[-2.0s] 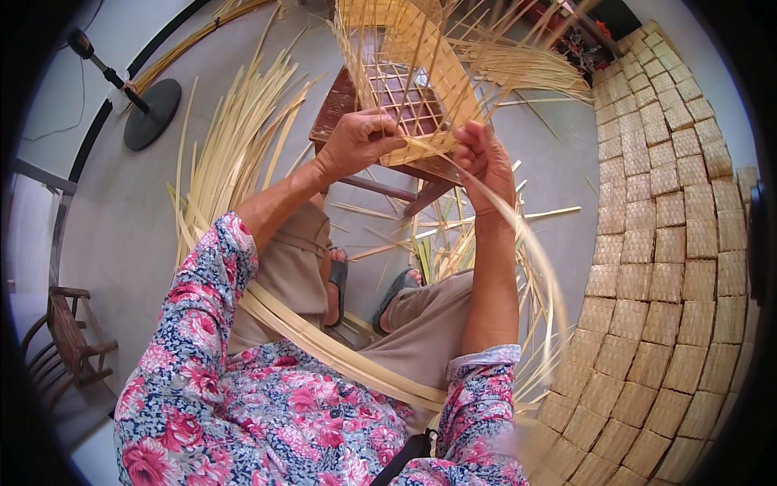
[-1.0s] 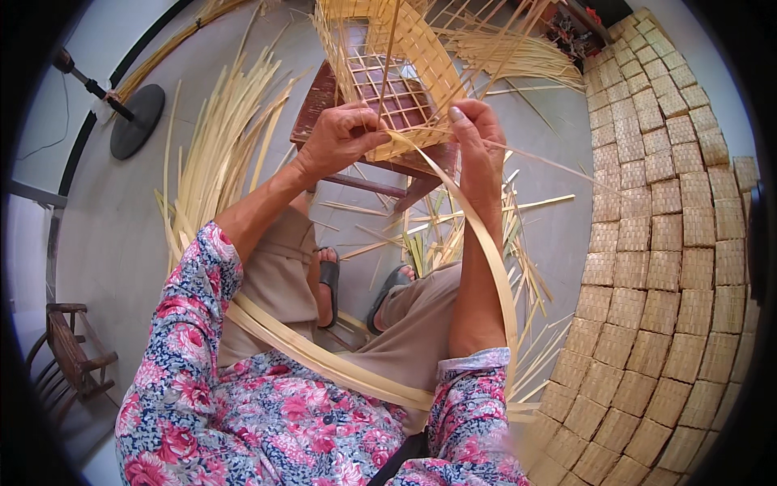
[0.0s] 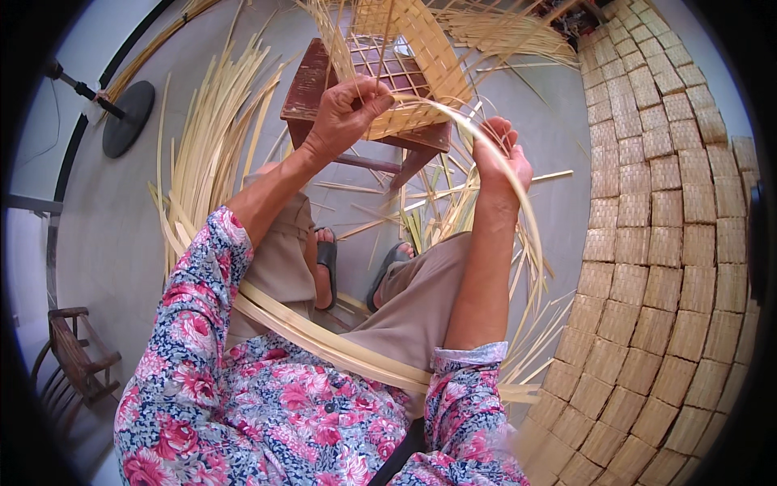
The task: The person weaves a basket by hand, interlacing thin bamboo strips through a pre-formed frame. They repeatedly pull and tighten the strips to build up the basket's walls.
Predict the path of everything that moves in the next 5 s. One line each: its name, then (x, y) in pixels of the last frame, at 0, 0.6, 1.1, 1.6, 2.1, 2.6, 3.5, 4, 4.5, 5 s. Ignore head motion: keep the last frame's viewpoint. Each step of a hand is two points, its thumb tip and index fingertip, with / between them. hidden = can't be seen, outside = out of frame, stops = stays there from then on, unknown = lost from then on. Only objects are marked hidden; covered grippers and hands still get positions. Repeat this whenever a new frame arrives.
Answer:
partly woven bamboo basket: (395, 61) (399, 67) (379, 80) (378, 67) (377, 78) (379, 89) (371, 143) (415, 74) (421, 63) (423, 54)
long bamboo weaving strip: (507, 170) (512, 87) (451, 122) (439, 133) (422, 132) (512, 188) (502, 163) (496, 150) (500, 128) (468, 211)
left hand: (391, 99)/(389, 100) (380, 101)/(377, 99) (329, 93)/(326, 93) (311, 107)/(307, 78) (386, 131)/(400, 108) (374, 124)/(383, 119) (352, 138)/(354, 126) (349, 112)/(345, 107) (359, 104)/(355, 100) (365, 100)/(361, 94)
right hand: (514, 147)/(511, 138) (489, 107)/(515, 88) (462, 120)/(465, 121) (442, 136)/(444, 134) (420, 131)/(416, 132) (395, 130)/(406, 133) (385, 129)/(415, 141) (408, 112)/(414, 110) (457, 112)/(454, 103) (415, 95)/(411, 62)

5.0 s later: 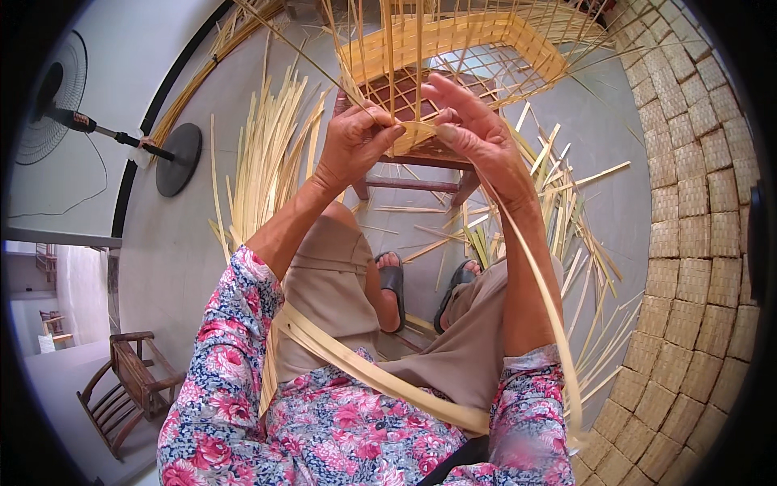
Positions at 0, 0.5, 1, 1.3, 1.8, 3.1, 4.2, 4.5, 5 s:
partly woven bamboo basket: (447, 73) (449, 73) (447, 78) (440, 72) (433, 82) (429, 80) (422, 78) stops
long bamboo weaving strip: (516, 231) (512, 232) (532, 175) (533, 172) (515, 98) (536, 168) (488, 110) (525, 128) (532, 141)
left hand: (401, 130)/(395, 124) (399, 126)/(394, 122) (400, 125)/(397, 123) (396, 122)/(394, 119) (382, 123)/(381, 122) (432, 122)/(432, 114) (430, 110)/(431, 99) (391, 113)/(408, 95) (460, 123)/(466, 108)
right hand: (443, 122)/(435, 86) (480, 110)/(486, 89) (530, 147)/(519, 142) (525, 145)/(513, 139) (487, 121)/(489, 109) (498, 122)/(490, 116) (456, 132)/(460, 114) (521, 140)/(516, 133) (529, 144)/(534, 126)

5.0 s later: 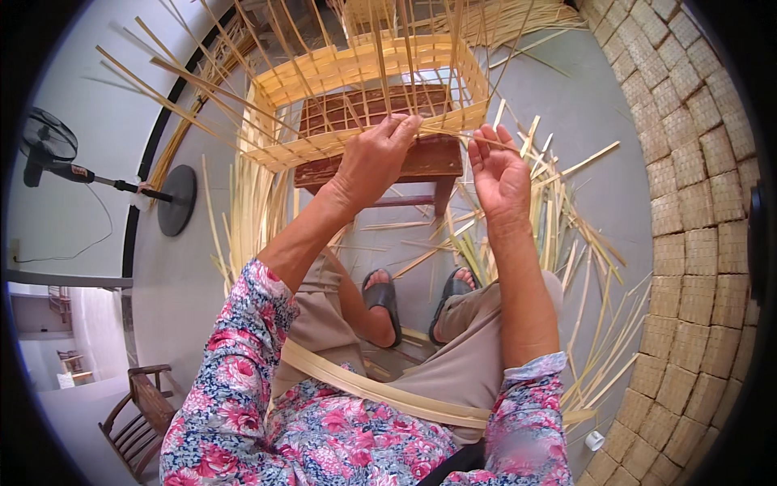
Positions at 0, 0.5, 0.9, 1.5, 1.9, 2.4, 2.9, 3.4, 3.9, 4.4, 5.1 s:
partly woven bamboo basket: (367, 97) (360, 97) (355, 90) (354, 98) (344, 109) (331, 98) (321, 97) (324, 100) (327, 102) (377, 114) (377, 127)
long bamboo weaving strip: (492, 142) (497, 197) (489, 226) (439, 69) (478, 144) (504, 162) (499, 218) (496, 241) (435, 109) (426, 133) (409, 149)
left hand: (412, 139)/(415, 124) (413, 136)/(411, 128) (412, 132)/(410, 128) (382, 122)/(390, 113) (374, 156)/(374, 147) (412, 133)/(409, 129) (410, 135)/(409, 127) (406, 135)/(405, 127) (407, 122)/(413, 115) (385, 141)/(382, 130) (379, 164)/(380, 138)
right hand: (492, 146)/(497, 126) (449, 108)/(437, 88) (445, 116)/(436, 116) (456, 141)/(454, 134) (489, 137)/(484, 136) (507, 134)/(498, 128) (420, 130)/(426, 71) (441, 114)/(442, 111) (435, 124)/(440, 107) (432, 137)/(427, 133) (409, 150)/(405, 147)

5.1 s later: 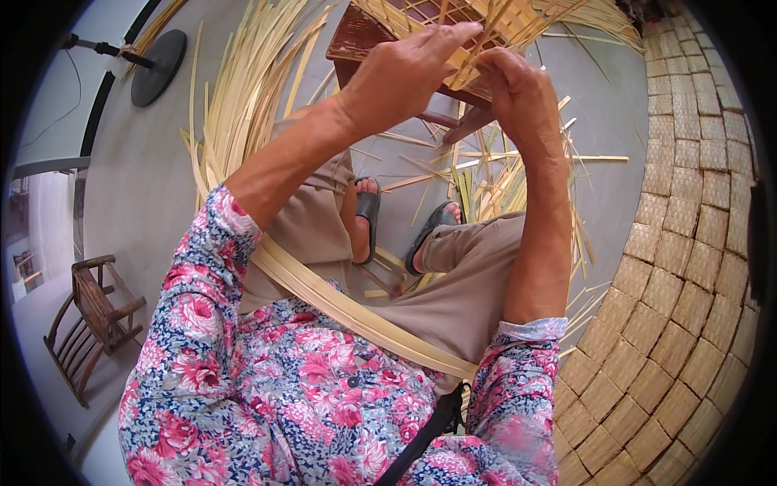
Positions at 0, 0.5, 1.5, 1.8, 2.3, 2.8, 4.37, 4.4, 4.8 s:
partly woven bamboo basket: (467, 24) (475, 52) (455, 50) (452, 47) (468, 57) (458, 87) outside outside outside
long bamboo weaving strip: (486, 63) (576, 151) (564, 137) (555, 139) (569, 139) (576, 137) (520, 190) (521, 198) (500, 179)
left hand: (456, 62)/(477, 36) (441, 67)/(449, 58) (426, 77)/(423, 65) (417, 81)/(418, 68) (406, 101)/(420, 88) (414, 114)/(426, 92) (426, 68)/(428, 55) stops
right hand: (487, 64)/(481, 59) (473, 71)/(477, 66) (443, 77)/(470, 87) (435, 84)/(463, 95) (439, 97)/(458, 100) (440, 103)/(456, 102) (446, 45)/(437, 18) (443, 47)/(436, 26) (494, 59)/(498, 36)

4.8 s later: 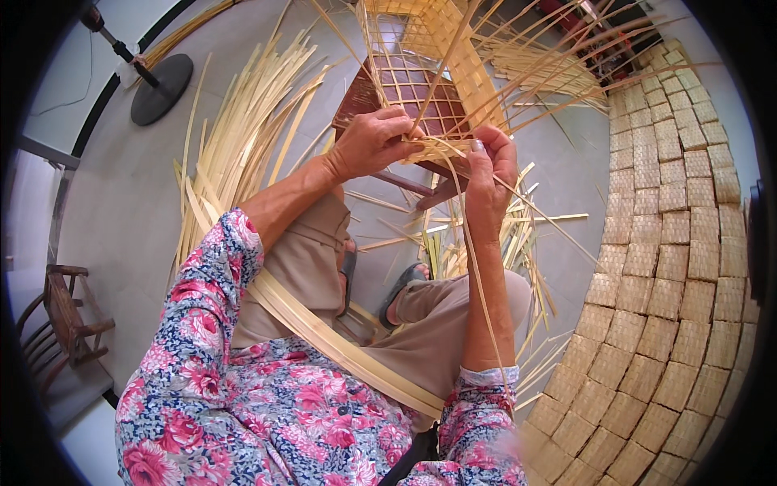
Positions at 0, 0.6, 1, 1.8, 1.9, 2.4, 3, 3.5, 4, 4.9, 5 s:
partly woven bamboo basket: (431, 79) (434, 91) (436, 84) (425, 88) (422, 92) (419, 98) (424, 98) (442, 106) (435, 102) (443, 88) (444, 85)
long bamboo weaving strip: (470, 243) (486, 179) (485, 160) (505, 144) (512, 150) (515, 190) (502, 184) (515, 195) (517, 196) (532, 228) (492, 212)
left hand: (420, 147)/(421, 136) (423, 139)/(412, 134) (419, 133)/(411, 127) (376, 129)/(369, 122) (369, 132)/(364, 125) (365, 132)/(366, 125) (383, 95)/(363, 65) (395, 100)/(390, 69) (398, 151)/(401, 141) (446, 164)/(449, 159) (447, 165)/(450, 160)
right hand: (473, 146)/(478, 125) (519, 159)/(504, 150) (511, 167)/(498, 156) (491, 155)/(485, 143) (490, 151)/(487, 142) (480, 163)/(477, 154) (475, 164)/(471, 155) (488, 170)/(487, 160) (471, 163)/(471, 157) (490, 174)/(485, 150) (486, 172)/(486, 139)

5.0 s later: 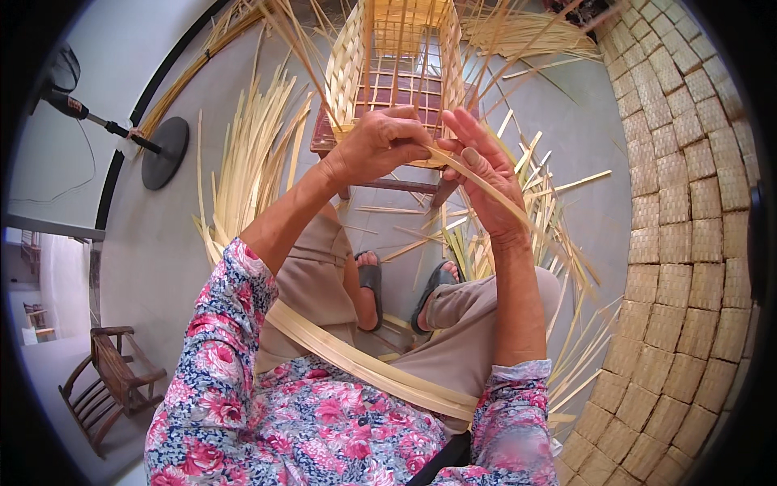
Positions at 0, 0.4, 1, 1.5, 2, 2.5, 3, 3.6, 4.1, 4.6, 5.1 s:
partly woven bamboo basket: (396, 73) (394, 69) (395, 86) (379, 97) (378, 103) (361, 116) (374, 147) (373, 83) (382, 74) (375, 75) (376, 70)
long bamboo weaving strip: (486, 188) (483, 232) (529, 162) (510, 169) (509, 162) (378, 157) (371, 149) (481, 102) (444, 96) (440, 246) (436, 230)
left hand: (426, 152)/(428, 145) (432, 145)/(434, 138) (409, 129)/(416, 111) (403, 140)/(405, 130) (392, 153)/(390, 149) (367, 157)/(367, 150) (362, 147)/(372, 131) (358, 147)/(355, 136) (344, 148)/(339, 143) (355, 156)/(345, 146) (353, 152)/(346, 143)
right hand: (464, 147)/(459, 113) (466, 139)/(467, 134) (457, 141)/(460, 134) (419, 146)/(420, 145) (410, 150)/(421, 155) (395, 142)/(413, 142) (384, 132)/(405, 130) (379, 125)/(392, 123) (427, 113)/(414, 101) (354, 151)/(350, 140) (399, 124)/(398, 95)

